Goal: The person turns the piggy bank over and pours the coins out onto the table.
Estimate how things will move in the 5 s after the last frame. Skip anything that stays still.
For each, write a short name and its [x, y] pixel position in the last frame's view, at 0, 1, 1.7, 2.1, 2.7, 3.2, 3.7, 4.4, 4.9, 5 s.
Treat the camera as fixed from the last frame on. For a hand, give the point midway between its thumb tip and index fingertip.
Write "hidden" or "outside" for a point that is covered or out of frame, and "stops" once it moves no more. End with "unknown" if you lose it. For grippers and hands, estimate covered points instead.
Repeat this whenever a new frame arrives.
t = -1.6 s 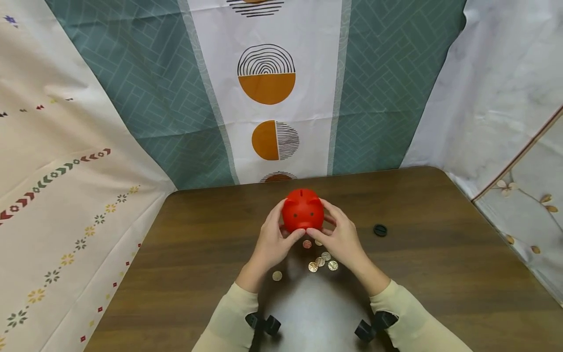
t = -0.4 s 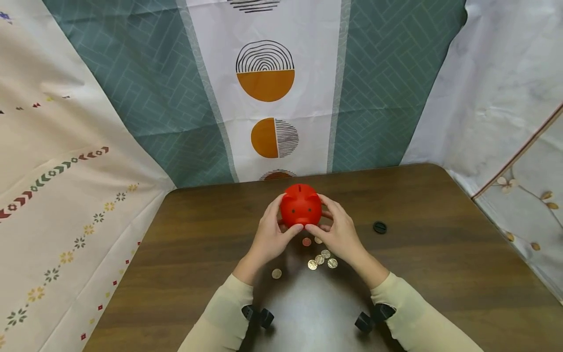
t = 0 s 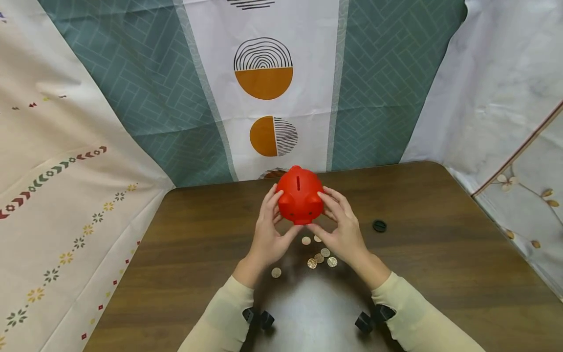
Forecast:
red piggy bank: [300, 196] [300, 208] [299, 205] [301, 199] [301, 208] [300, 204] [297, 211] [295, 211] [290, 201] [293, 202]
left hand: [292, 209] [292, 210] [291, 209] [294, 213] [291, 217] [290, 213] [288, 215] stops

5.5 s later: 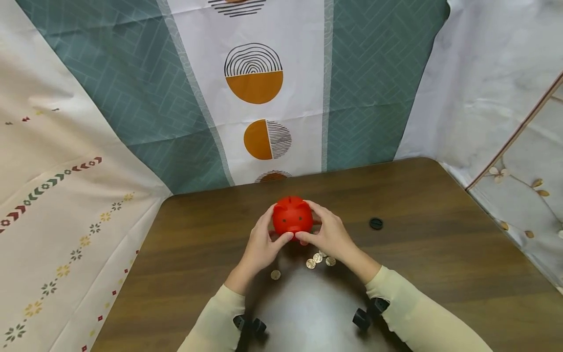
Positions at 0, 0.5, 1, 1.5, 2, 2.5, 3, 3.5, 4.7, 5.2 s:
red piggy bank: [292, 218] [289, 216] [287, 209] [289, 212] [291, 216] [289, 202] [290, 215] [283, 202] [246, 220] [239, 219]
gold coin: hidden hidden hidden hidden hidden hidden [276, 265] [265, 298] stops
left hand: [281, 218] [280, 221] [277, 219] [279, 219] [282, 218] [278, 213] [281, 218] [273, 211] [234, 227] [227, 226]
right hand: [296, 218] [293, 220] [293, 217] [294, 217] [296, 217] [294, 210] [295, 216] [289, 209] [252, 221] [244, 221]

